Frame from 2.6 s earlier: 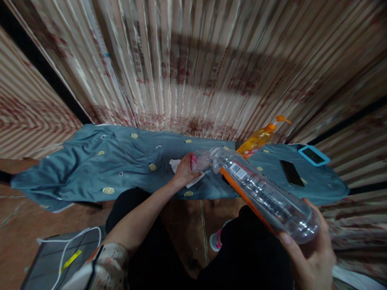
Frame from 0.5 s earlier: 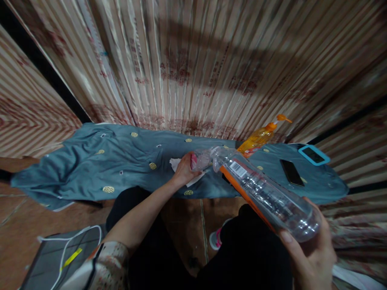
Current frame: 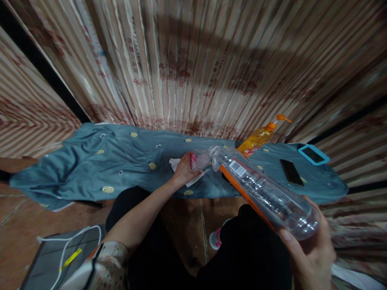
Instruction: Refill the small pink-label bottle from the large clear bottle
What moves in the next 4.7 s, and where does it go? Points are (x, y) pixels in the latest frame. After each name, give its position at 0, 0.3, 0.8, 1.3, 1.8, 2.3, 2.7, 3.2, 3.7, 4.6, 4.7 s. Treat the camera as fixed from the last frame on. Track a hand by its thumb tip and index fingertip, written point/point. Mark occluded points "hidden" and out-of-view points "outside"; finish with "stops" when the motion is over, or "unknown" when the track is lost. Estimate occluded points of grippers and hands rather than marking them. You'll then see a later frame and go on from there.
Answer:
right hand: (275, 222)/(304, 199) (275, 222)/(304, 198) (275, 223)/(305, 200) (276, 224)/(305, 200) (276, 224)/(306, 201) (278, 223)/(310, 199) stops

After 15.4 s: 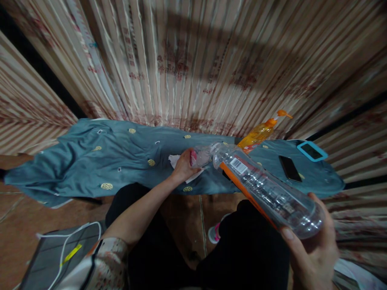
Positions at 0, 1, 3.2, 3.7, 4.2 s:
right hand: (276, 220)/(312, 195) (276, 221)/(312, 196) (281, 220)/(308, 194) (281, 218)/(300, 194) (283, 217)/(295, 196)

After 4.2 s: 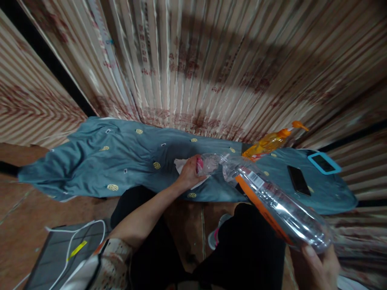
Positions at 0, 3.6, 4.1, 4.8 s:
large clear bottle with orange label: (279, 205) hidden hidden (286, 214)

